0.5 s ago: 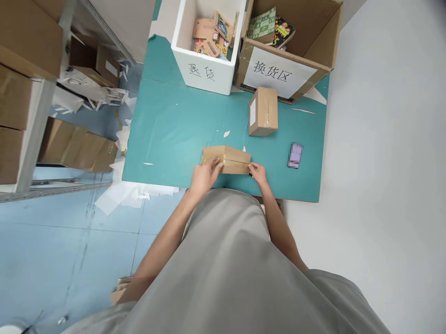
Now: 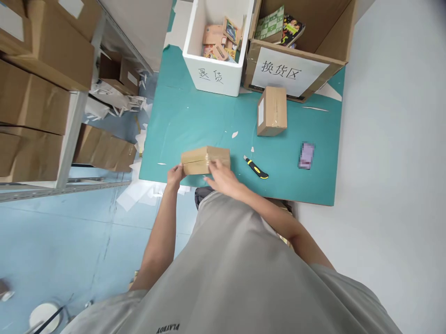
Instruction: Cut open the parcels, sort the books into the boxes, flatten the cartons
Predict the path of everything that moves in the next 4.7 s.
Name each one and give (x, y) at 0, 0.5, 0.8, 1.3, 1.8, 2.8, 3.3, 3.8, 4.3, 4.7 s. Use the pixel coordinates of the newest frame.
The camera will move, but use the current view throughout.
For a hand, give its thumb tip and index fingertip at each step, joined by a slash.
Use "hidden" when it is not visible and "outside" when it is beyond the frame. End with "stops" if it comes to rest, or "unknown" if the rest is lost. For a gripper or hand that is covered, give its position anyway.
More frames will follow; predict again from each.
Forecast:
long cardboard parcel with white label: (205, 161) (198, 171) (211, 160) (219, 153) (220, 157) (216, 151) (219, 152) (232, 159) (232, 156) (232, 155)
small taped cardboard parcel: (272, 111) (272, 111) (272, 111) (272, 111) (272, 111) (250, 99) stops
yellow and black utility knife: (256, 168) (256, 168) (256, 168) (256, 168) (256, 168) (256, 168) (255, 175) (259, 167) (237, 159) (234, 157)
left hand: (183, 162)/(186, 167) (181, 169)/(180, 168) (195, 168)/(193, 163) (200, 170)/(197, 164) (202, 170)/(199, 166) (203, 154)/(196, 151) (206, 156)/(199, 153) (224, 165)/(217, 157) stops
right hand: (206, 178)/(205, 165) (198, 195)/(188, 181) (230, 163)/(230, 161) (238, 171)/(237, 167) (238, 170)/(239, 162) (239, 120)/(258, 107) (250, 165)/(252, 165) (251, 160)/(249, 157) (223, 162)/(220, 160) (220, 161)/(218, 159)

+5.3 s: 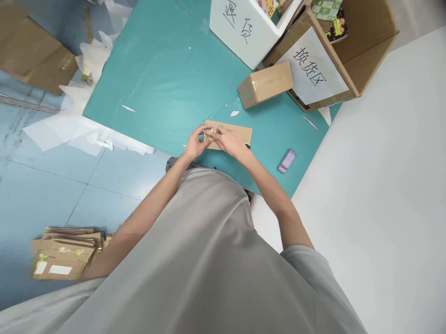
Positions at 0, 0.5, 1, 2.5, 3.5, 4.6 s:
long cardboard parcel with white label: (229, 136) (228, 136) (228, 136) (209, 133) (192, 135) (195, 138)
yellow and black utility knife: (230, 140) (231, 139) (239, 140) (231, 162) (198, 164) (176, 161)
left hand: (213, 140)/(211, 129) (213, 140)/(211, 128) (214, 140)/(211, 128) (186, 133)/(184, 124) (183, 122)/(186, 120) (181, 122)/(184, 121)
right hand: (214, 139)/(208, 133) (216, 138)/(211, 134) (224, 137)/(222, 139) (237, 146)/(233, 146) (198, 152)/(211, 144) (172, 158)/(178, 143)

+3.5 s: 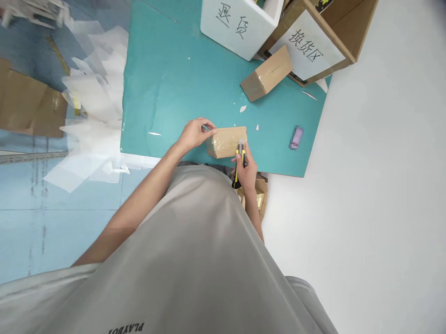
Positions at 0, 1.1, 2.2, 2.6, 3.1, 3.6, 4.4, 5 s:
yellow and black utility knife: (239, 164) (222, 167) (229, 177) (246, 156) (245, 154) (244, 154) (248, 159) (244, 160)
left hand: (216, 133)/(215, 130) (215, 133)/(214, 131) (213, 145)/(225, 132) (210, 143)/(225, 130) (214, 160)/(212, 144) (213, 161)/(211, 149) (238, 159)/(246, 143) (237, 157)/(245, 142)
right hand: (240, 155)/(243, 144) (220, 165)/(217, 151) (229, 175)/(227, 159) (245, 153)/(251, 141) (245, 153)/(250, 141) (246, 153)/(249, 141) (248, 159)/(251, 147) (244, 159)/(246, 148)

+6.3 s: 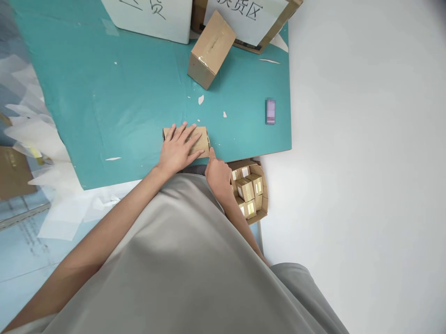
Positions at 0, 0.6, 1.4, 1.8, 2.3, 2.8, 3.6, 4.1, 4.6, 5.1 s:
long cardboard parcel with white label: (186, 142) (163, 146) (197, 151) (196, 151) (196, 149) (198, 151) (182, 150) (190, 139) stops
yellow and black utility knife: (212, 159) (208, 156) (225, 150) (196, 156) (200, 153) (238, 151) (216, 157) (213, 135) (194, 152) (187, 151)
left hand: (202, 153)/(205, 133) (146, 158)/(141, 134) (183, 160)/(173, 141) (182, 160)/(178, 144) (182, 159)/(177, 143) (182, 159)/(179, 143) (156, 154)/(153, 140) (170, 134)/(170, 127) (175, 131)/(173, 129) (175, 129)/(173, 129)
right hand: (213, 163)/(213, 149) (204, 146)/(203, 148) (220, 149)/(222, 145) (192, 159)/(193, 154) (192, 158)/(190, 149) (230, 154)/(230, 151) (205, 151)/(211, 156) (207, 135)/(212, 129) (190, 155)/(193, 143) (183, 154)/(188, 143)

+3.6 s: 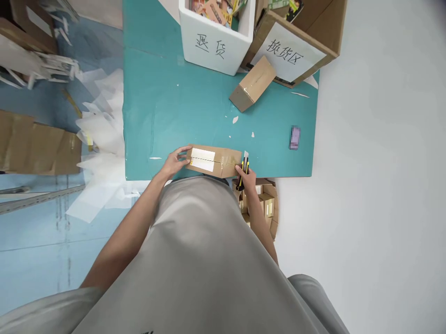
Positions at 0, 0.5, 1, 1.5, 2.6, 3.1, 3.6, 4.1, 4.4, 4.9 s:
long cardboard parcel with white label: (215, 161) (225, 153) (227, 152) (228, 152) (229, 154) (228, 154) (229, 153) (228, 153) (227, 155) (225, 154)
yellow and black utility knife: (243, 173) (244, 151) (225, 163) (219, 161) (247, 156) (244, 154) (245, 154) (245, 154) (246, 156) (247, 158)
left hand: (193, 161)/(192, 148) (211, 147)/(211, 140) (215, 145)/(213, 143) (217, 143)/(213, 143) (215, 149)/(214, 142) (212, 161)/(216, 140) (212, 163)/(217, 142) (215, 168)/(215, 157) (217, 173)/(216, 160) (217, 172)/(217, 141)
right hand: (236, 165)/(239, 170) (240, 152)/(244, 147) (224, 167)/(227, 157) (218, 166)/(222, 156) (243, 158)/(248, 149) (244, 156)/(248, 146) (244, 156)/(247, 147) (244, 156)/(248, 146) (244, 157)/(247, 148) (243, 156)/(243, 153)

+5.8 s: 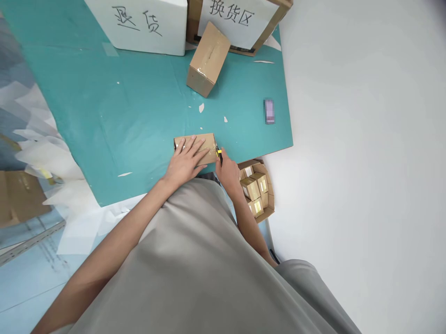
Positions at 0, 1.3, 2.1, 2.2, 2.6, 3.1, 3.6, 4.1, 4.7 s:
long cardboard parcel with white label: (196, 149) (164, 154) (183, 152) (181, 148) (180, 148) (178, 147) (179, 146) (176, 142) (151, 159)
yellow and black utility knife: (221, 158) (216, 148) (216, 148) (216, 148) (216, 148) (216, 148) (216, 148) (216, 148) hidden
pink book in white foam wrap: hidden (179, 147) (179, 147) (179, 147) (179, 147) (182, 145) (187, 144) (187, 137) (153, 104)
left hand: (206, 168)/(213, 149) (133, 168)/(130, 161) (175, 165)/(164, 139) (176, 159)/(164, 138) (155, 159)/(147, 136) (175, 153)/(176, 139) (181, 155)/(183, 135) (161, 144)/(174, 139) (120, 125)/(144, 122)
right hand: (219, 160)/(222, 148) (195, 149)/(193, 149) (191, 155)/(190, 132) (191, 154)/(190, 132) (202, 154)/(204, 133) (204, 152)/(205, 130) (204, 151)/(205, 129) (202, 146)/(205, 125) (190, 125)/(187, 110)

